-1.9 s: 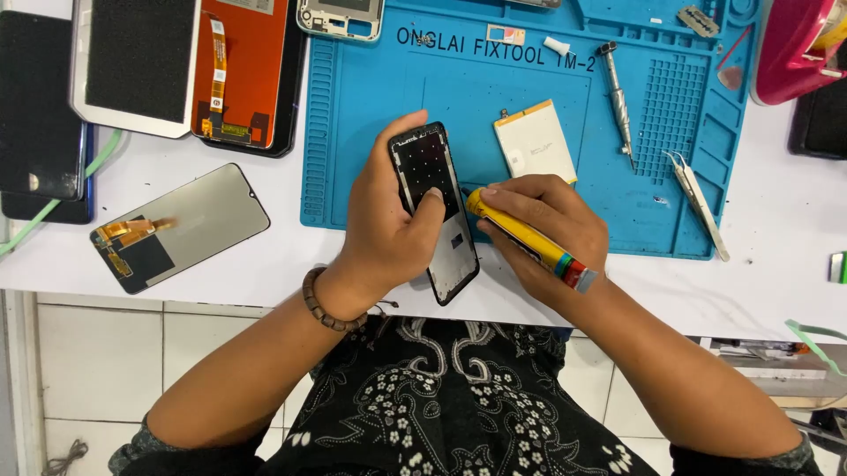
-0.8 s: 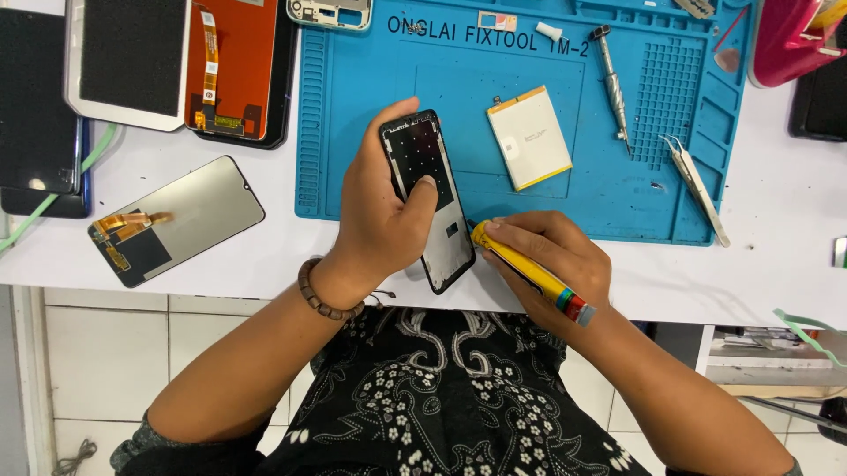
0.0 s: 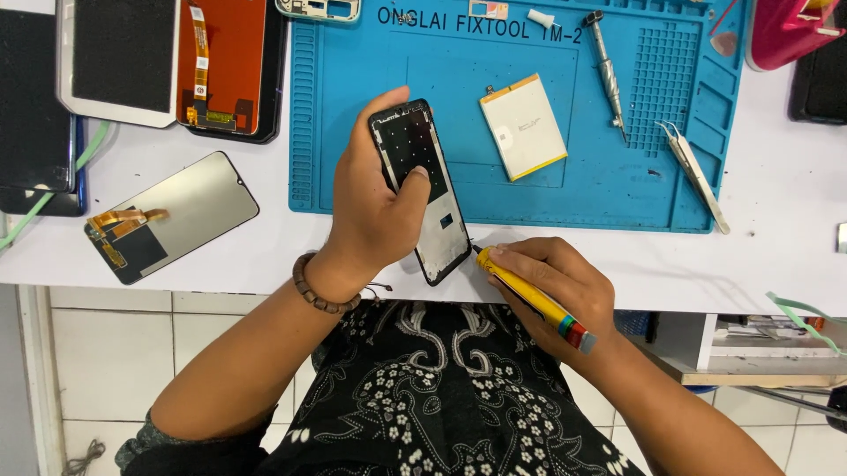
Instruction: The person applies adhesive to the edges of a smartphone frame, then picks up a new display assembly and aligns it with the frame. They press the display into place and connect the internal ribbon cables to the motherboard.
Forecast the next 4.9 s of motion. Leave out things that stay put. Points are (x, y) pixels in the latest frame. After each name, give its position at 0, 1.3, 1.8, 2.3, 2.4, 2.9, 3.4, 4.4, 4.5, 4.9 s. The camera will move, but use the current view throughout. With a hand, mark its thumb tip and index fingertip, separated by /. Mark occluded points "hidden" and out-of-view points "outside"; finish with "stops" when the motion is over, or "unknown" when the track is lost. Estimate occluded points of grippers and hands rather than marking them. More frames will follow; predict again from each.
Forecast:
black and silver smartphone frame: (421, 192) (378, 175) (380, 194) (386, 190) (387, 190) (389, 192) (392, 195) (409, 206) (412, 208) (400, 189)
yellow T-7000 glue tube: (536, 299) (559, 198) (538, 202) (539, 203) (538, 203) (537, 203) (540, 218) (553, 254) (558, 249) (635, 204)
white phone battery with yellow edges: (524, 127) (523, 121) (520, 102) stops
left hand: (416, 181)/(407, 102) (397, 226)/(288, 120) (408, 237)/(288, 133) (422, 232)/(307, 136) (421, 232)/(308, 134) (425, 231)/(312, 135) (427, 232)/(314, 141) (440, 242)/(339, 168) (439, 244)/(343, 176) (417, 244)/(309, 133)
right hand: (494, 272)/(490, 249) (508, 186)/(508, 154) (482, 188)/(495, 155) (483, 185)/(494, 157) (483, 186)/(495, 156) (482, 187)/(492, 160) (487, 202)/(497, 178) (498, 240)/(503, 213) (502, 240)/(503, 212) (579, 205)/(598, 163)

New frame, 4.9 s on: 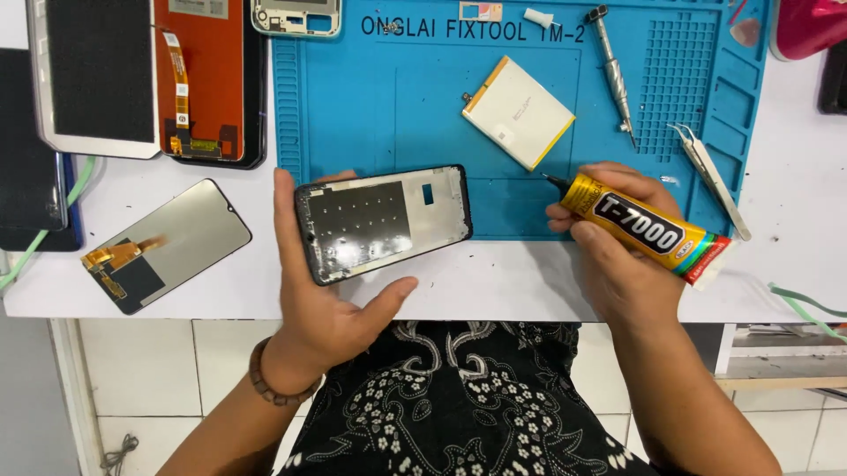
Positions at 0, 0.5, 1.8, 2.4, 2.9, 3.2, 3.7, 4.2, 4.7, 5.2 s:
black and silver smartphone frame: (384, 223) (396, 243) (407, 247) stops
yellow T-7000 glue tube: (639, 226) (637, 233) (526, 196) (505, 197) (504, 204) (500, 211) (503, 229) (508, 255) (514, 284) (520, 313)
left hand: (405, 278)/(283, 173) (362, 239)/(361, 159) (404, 236)/(375, 158) stops
right hand: (578, 227)/(598, 180) (572, 241)/(579, 200) (459, 192)/(471, 153) (441, 196)/(454, 160) (441, 196)/(453, 166) (443, 205)/(449, 174) (447, 218)/(453, 195) (454, 243)/(458, 216) (461, 270)/(466, 243) (472, 296)/(473, 270)

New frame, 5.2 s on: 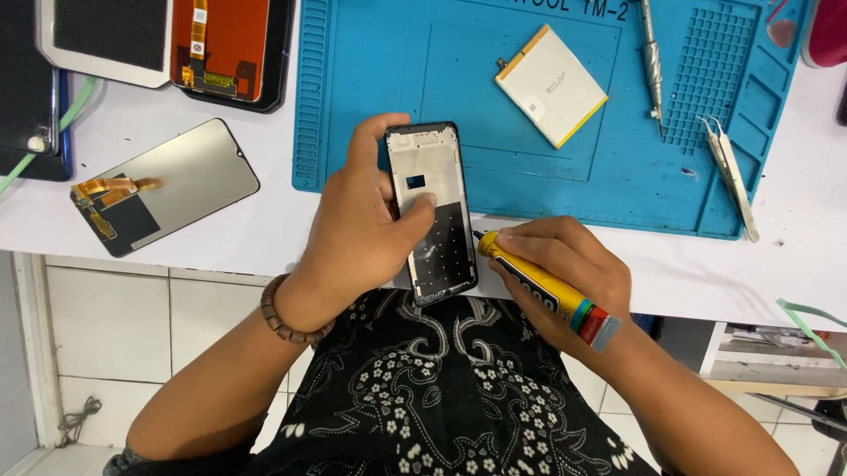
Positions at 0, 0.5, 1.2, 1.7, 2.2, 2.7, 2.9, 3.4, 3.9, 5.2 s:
black and silver smartphone frame: (431, 213) (430, 215) (429, 217) (439, 211) (419, 93) (414, 77) stops
yellow T-7000 glue tube: (545, 288) (543, 315) (539, 346) (642, 283) (642, 232) (578, 193) (575, 190) (568, 189) (573, 189) (585, 199)
left hand: (424, 198)/(409, 123) (427, 199)/(410, 124) (426, 203)/(412, 127) (435, 202)/(414, 122) (419, 90)/outside (423, 83)/outside stops
right hand: (495, 269)/(500, 241) (492, 294)/(501, 268) (491, 325)/(497, 295) (572, 279)/(582, 242) (561, 222)/(573, 192) (504, 206)/(534, 169) (502, 198)/(528, 170) (496, 197)/(524, 169) (501, 193)/(526, 168) (514, 187)/(542, 171)

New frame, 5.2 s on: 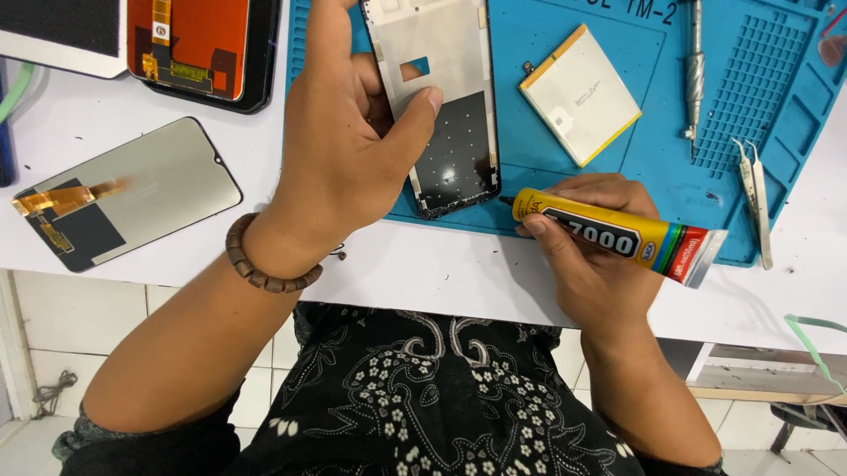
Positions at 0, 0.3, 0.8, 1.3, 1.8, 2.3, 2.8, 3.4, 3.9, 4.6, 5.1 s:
black and silver smartphone frame: (433, 95) (432, 95) (431, 94) (434, 95) (437, 99) (447, 102) (508, 182) (521, 217) stops
yellow T-7000 glue tube: (613, 235) (615, 236) (620, 238) (671, 242) (645, 251) (677, 255) outside outside outside (779, 103) (723, 118)
small white glue cap: hidden hidden hidden hidden hidden hidden outside outside outside (720, 19) (721, 78)
left hand: (434, 89)/outside (434, 90)/outside (434, 89)/outside (438, 94)/outside (442, 103)/outside (453, 121)/outside (482, 197)/(564, 123) (535, 229)/(611, 175) outside (748, 29)/outside (779, 76)/(739, 76)
right hand: (532, 213)/(565, 198) (533, 215)/(572, 200) (536, 214)/(576, 199) (597, 204)/(639, 190) (583, 226)/(616, 204) (603, 228)/(659, 210) outside outside outside (713, 123)/(761, 39) (668, 146)/(710, 58)

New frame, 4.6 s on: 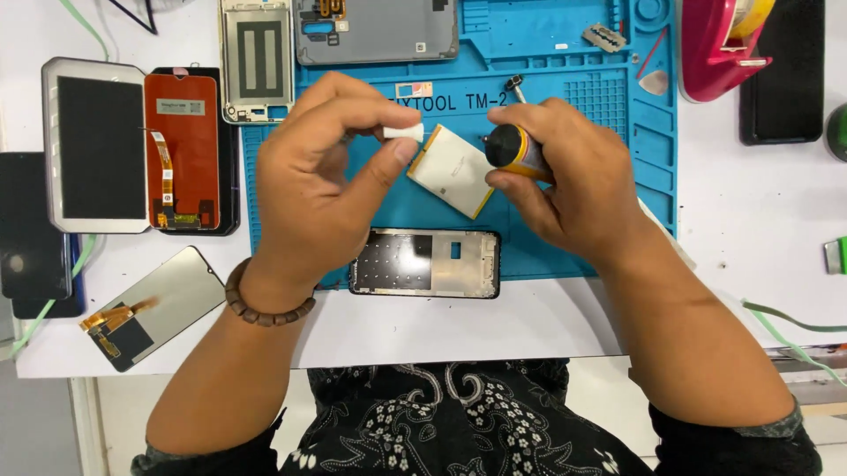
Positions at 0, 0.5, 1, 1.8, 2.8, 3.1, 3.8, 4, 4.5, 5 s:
yellow T-7000 glue tube: (527, 152) (491, 165) (489, 166) (471, 167) (540, 137) (636, 52) (618, 68) (619, 66) (617, 76) (679, 125)
small white glue cap: (405, 132) (407, 160) (409, 163) (430, 168) (511, 101) outside (596, 23) (597, 23) (593, 32) (620, 46)
red-backed display assembly: (183, 152) (183, 152) (183, 152) (183, 152) (183, 152) (183, 152) (183, 152) (184, 147) (140, 150) (292, 113)
left hand: (407, 137)/(413, 120) (408, 160)/(423, 158) (412, 165)/(424, 160) (441, 174)/(466, 137) (359, 181)/(331, 61) (171, 151)/(67, 92) (218, 176)/(121, 110) (214, 173)/(121, 107) (149, 177)/(48, 99) (292, 219)/(259, 49)
right hand: (490, 174)/(496, 120) (472, 195)/(478, 136) (469, 198)/(475, 138) (459, 193)/(465, 139) (531, 149)/(517, 115) (609, 67)/(649, 20) (598, 84)/(634, 40) (598, 86)/(638, 34) (590, 87)/(640, 24) (474, 228)/(478, 129)

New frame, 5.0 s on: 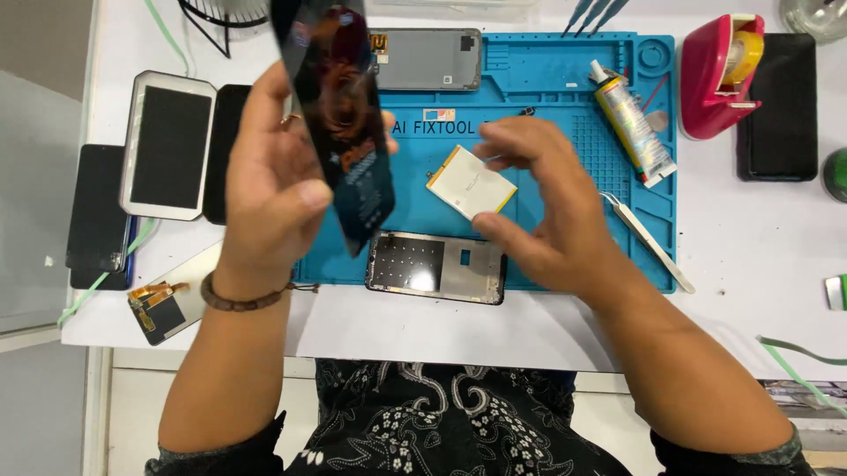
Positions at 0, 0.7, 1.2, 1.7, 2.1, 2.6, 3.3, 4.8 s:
red-backed display assembly: (337, 112) (550, 98) (573, 78) (566, 86) (561, 91) (560, 90) (602, 83) (564, 105)
left hand: (331, 186)/(320, 61) (452, 177)/(408, 33) (311, 92)/(343, 102) (370, 122)/(355, 66) (377, 182)/(341, 125) (528, 264)/(524, 205) (597, 373)/(630, 370) (455, 216)/(454, 209)
right hand: (477, 216)/(485, 134) (515, 204)/(518, 128) (569, 143)/(550, 74) (567, 163)/(544, 89) (554, 182)/(533, 106) (560, 176)/(527, 108) (611, 166)/(559, 78) (635, 170)/(525, 129)

